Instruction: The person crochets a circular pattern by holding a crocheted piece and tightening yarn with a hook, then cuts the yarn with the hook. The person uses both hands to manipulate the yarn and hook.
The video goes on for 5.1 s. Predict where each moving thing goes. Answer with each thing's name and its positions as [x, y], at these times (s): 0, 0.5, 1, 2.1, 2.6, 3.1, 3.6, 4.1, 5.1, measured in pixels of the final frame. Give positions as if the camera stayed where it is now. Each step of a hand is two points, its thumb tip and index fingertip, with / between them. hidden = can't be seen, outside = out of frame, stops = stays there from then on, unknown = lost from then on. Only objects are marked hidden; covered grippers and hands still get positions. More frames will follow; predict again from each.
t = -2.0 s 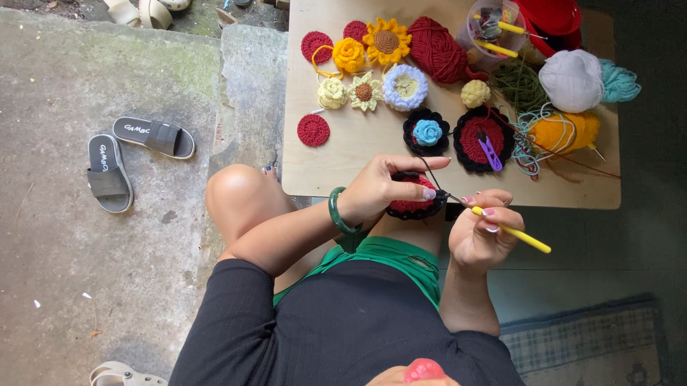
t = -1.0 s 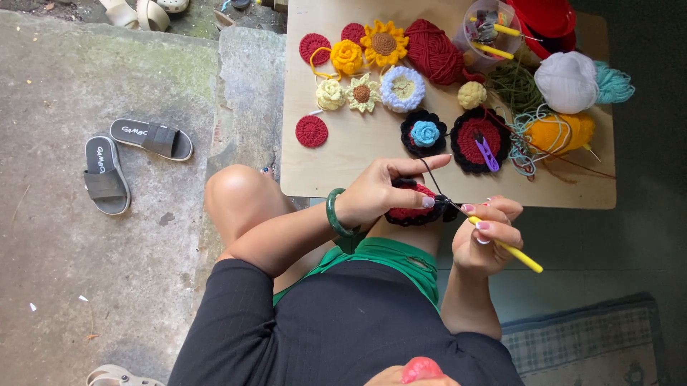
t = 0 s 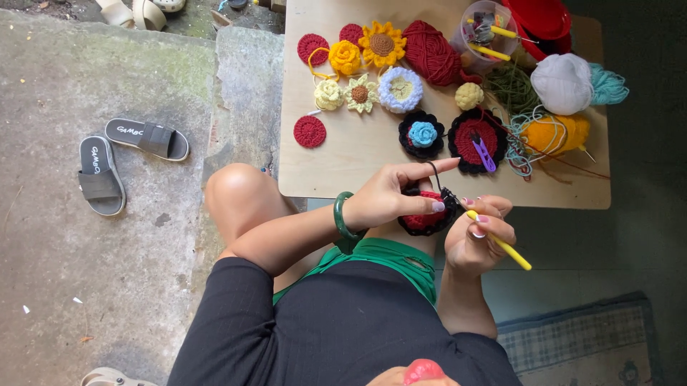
yellow-handled crochet hook: [492, 235] [500, 232] [507, 234] [459, 235] [497, 232] [489, 207] [490, 230] [498, 206] [488, 201]
red crocheted circle with black border and yarn: [425, 211] [428, 211] [420, 213] [427, 218] [418, 205] [416, 205] [423, 217] [407, 211] [404, 213]
left hand: [440, 212]/[454, 162] [440, 212]/[451, 152] [438, 213]/[455, 159] [449, 212]/[459, 169] [437, 201]/[449, 154] [431, 200]/[453, 161] [445, 217]/[461, 168] [429, 211]/[455, 176] [423, 216]/[458, 177]
right hand: [475, 227]/[472, 221] [488, 228]/[487, 223] [488, 228]/[487, 227] [445, 210]/[446, 220] [479, 227]/[478, 220] [487, 209]/[481, 201] [475, 226]/[473, 222] [505, 208]/[490, 201] [498, 205]/[487, 198]

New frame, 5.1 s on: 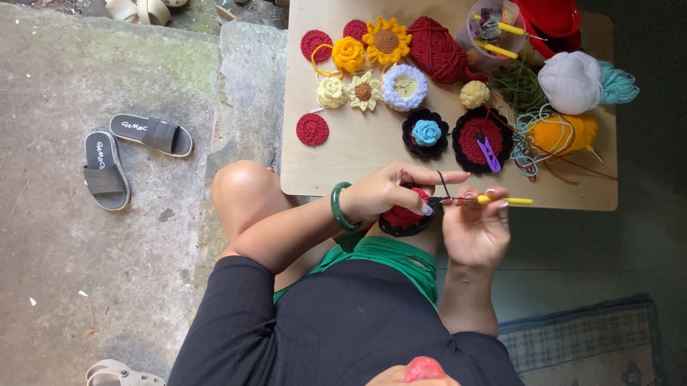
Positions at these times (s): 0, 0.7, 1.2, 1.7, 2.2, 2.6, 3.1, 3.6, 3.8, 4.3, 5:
yellow-handled crochet hook: [492, 200] [507, 207] [491, 216] [484, 215] [505, 203] [509, 211] [480, 227] [498, 226] [510, 206] [499, 211] [486, 189]
red crocheted circle with black border and yarn: [407, 211] [401, 213] [421, 213] [434, 195] [424, 198] [423, 195] [423, 191] [419, 189] [424, 187] [431, 200] [430, 178]
left hand: [426, 214]/[462, 175] [419, 216]/[459, 182] [441, 220]/[463, 186] [450, 198]/[455, 176] [429, 201]/[447, 170] [427, 199]/[448, 170] [434, 193]/[442, 148] [427, 193]/[447, 155] [429, 189]/[448, 162] [436, 212]/[457, 162] [446, 197]/[455, 136]
right hand: [502, 204]/[491, 197] [507, 205]/[496, 206] [491, 218]/[474, 212] [474, 204]/[467, 198] [498, 203]/[487, 203] [486, 202]/[471, 205] [454, 204]/[449, 203] [478, 219]/[466, 210] [505, 207]/[488, 202] [486, 208]/[482, 199] [482, 189]/[478, 183]

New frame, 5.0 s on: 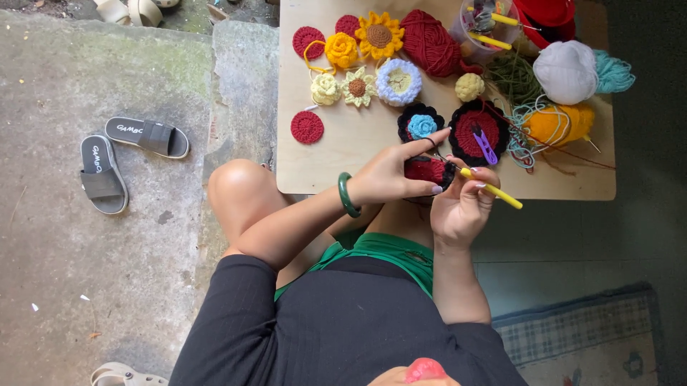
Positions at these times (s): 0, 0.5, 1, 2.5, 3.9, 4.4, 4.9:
yellow-handled crochet hook: [484, 184] [490, 171] [481, 178] [480, 183] [493, 185] [464, 171] [431, 170]
red crocheted circle with black border and yarn: [427, 175] [441, 170] [434, 176] [433, 184] [441, 192] [414, 182] [382, 181]
left hand: [444, 194]/[452, 132] [444, 179]/[444, 138] [413, 161]/[426, 160] [244, 76]/[259, 64] [241, 203]/[245, 201] [264, 232]/[257, 220] [263, 257]/[250, 219]
right hand: [481, 184]/[477, 178] [487, 171]/[479, 161] [472, 172]/[466, 166] [465, 175]/[469, 171] [477, 179]/[481, 173] [450, 171]/[452, 165] [426, 170]/[420, 165]

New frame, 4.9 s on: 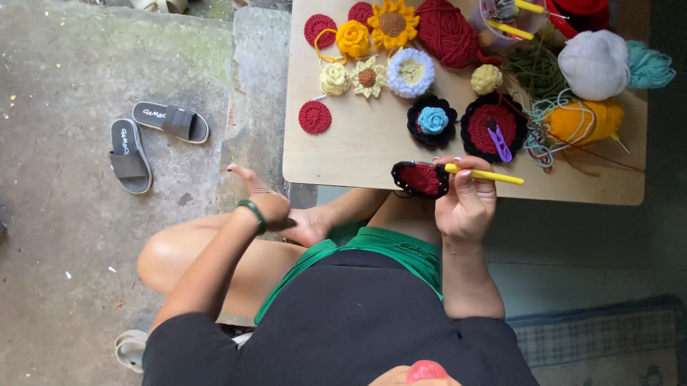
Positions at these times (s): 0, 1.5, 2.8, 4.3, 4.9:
yellow-handled crochet hook: [472, 173] [482, 209] [507, 206] [510, 206] [527, 203]
red crocheted circle with black border and yarn: [420, 179] [428, 177] [449, 182] [444, 189] [459, 195]
left hand: [287, 244]/[276, 205] [439, 177]/[459, 149] [467, 181]/[479, 138] [455, 190]/[483, 161] [474, 188]/[490, 156]
right hand: [467, 172]/[460, 167] [455, 190]/[464, 188] [497, 196]/[500, 198] [506, 203]/[507, 196] [530, 210]/[524, 201]

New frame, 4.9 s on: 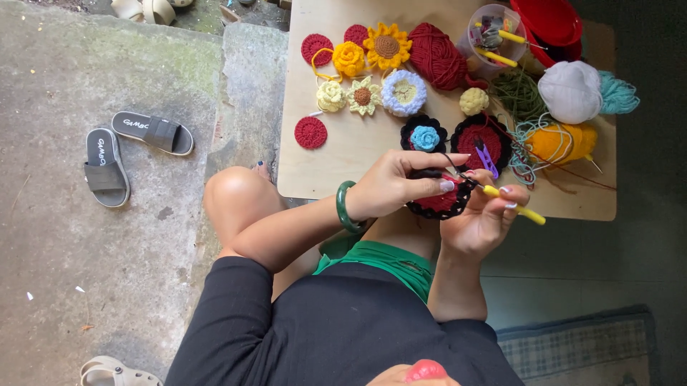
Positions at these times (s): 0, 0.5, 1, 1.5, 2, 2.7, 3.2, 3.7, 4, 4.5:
yellow-handled crochet hook: [503, 199] [514, 193] [504, 221] [497, 230] [519, 204] [512, 201] [490, 242] [496, 230] [494, 185] [497, 166]
red crocheted circle with black border and yarn: [438, 194] [429, 194] [429, 181] [426, 191] [437, 192] [431, 193] [432, 200] [435, 204] [437, 172] [440, 153]
left hand: [452, 187]/[465, 156] [437, 191]/[458, 171] [437, 183]/[454, 156] [438, 191]/[460, 159] [449, 198]/[467, 163] [447, 196]/[465, 164] [445, 202]/[467, 170] [446, 212]/[460, 189] [447, 180]/[453, 155] [445, 162]/[449, 133]
right hand: [507, 206]/[501, 197] [513, 194]/[502, 186] [481, 214]/[480, 202] [475, 226]/[471, 212] [526, 208]/[512, 194] [520, 206]/[508, 190] [461, 224]/[461, 217] [474, 220]/[473, 210] [479, 175]/[476, 167] [490, 157]/[487, 148]

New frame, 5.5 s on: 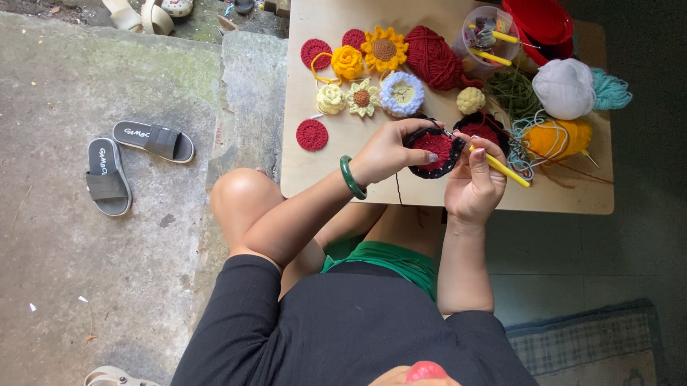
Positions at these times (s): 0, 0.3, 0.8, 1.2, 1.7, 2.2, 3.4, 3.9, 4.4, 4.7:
left hand: [438, 159]/[442, 126] [437, 159]/[441, 125] [433, 138]/[441, 118] [427, 120]/[441, 122] [427, 124]/[433, 134] [427, 125]/[433, 135] [430, 131]/[442, 131] stops

